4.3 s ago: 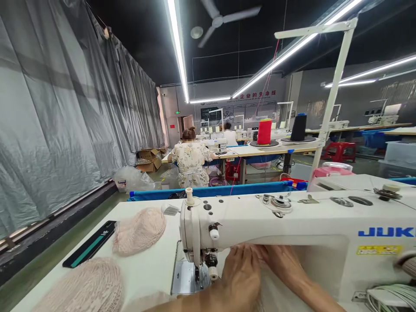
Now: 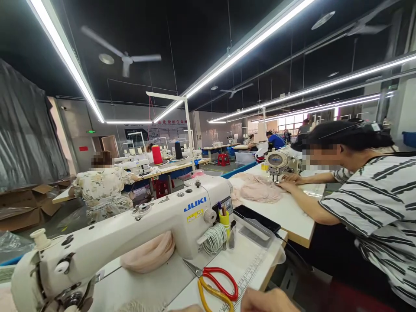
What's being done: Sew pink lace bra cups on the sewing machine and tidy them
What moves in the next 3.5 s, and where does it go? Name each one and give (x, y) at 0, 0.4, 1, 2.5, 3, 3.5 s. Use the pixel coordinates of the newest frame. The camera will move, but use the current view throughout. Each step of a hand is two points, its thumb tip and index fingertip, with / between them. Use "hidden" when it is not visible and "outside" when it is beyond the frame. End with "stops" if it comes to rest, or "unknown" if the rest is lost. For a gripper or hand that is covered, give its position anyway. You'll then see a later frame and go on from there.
sheer pale mesh piece: hidden (242, 266) (252, 252) hidden hidden hidden

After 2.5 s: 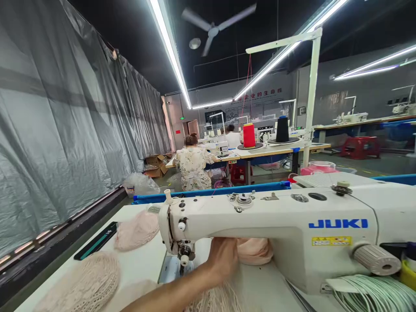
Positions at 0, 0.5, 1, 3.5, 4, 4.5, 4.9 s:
sheer pale mesh piece: (247, 249) (251, 250) (247, 249) outside hidden outside hidden
left hand: (236, 244)/(246, 242) (252, 251)/(247, 251) (243, 232)/(243, 228) outside unknown

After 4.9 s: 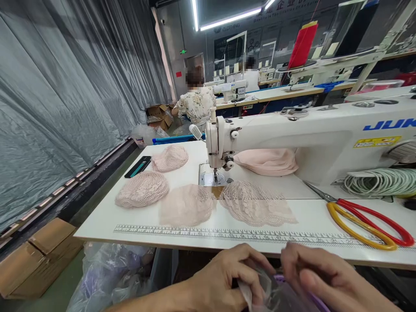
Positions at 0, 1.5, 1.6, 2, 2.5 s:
sheer pale mesh piece: (270, 295) (414, 226) (397, 213) (372, 212) (285, 189)
left hand: (256, 299)/outside (402, 202)/(371, 213) (373, 184)/(367, 193) (337, 188)/(356, 185) (276, 195)/(275, 192)
right hand: (294, 275)/(292, 293) outside outside outside/(411, 197) (295, 170)/(281, 175)

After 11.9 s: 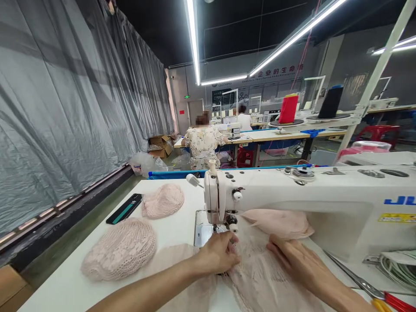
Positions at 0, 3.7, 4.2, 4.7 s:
pink lace bra cup piece: (260, 277) (276, 245) stops
pink mesh-lined lace cup piece: (179, 273) (210, 271) (213, 265) (201, 285)
left hand: (238, 259)/(238, 243) (203, 243)/(203, 244) (202, 240)/(206, 238) (201, 253)/(199, 259)

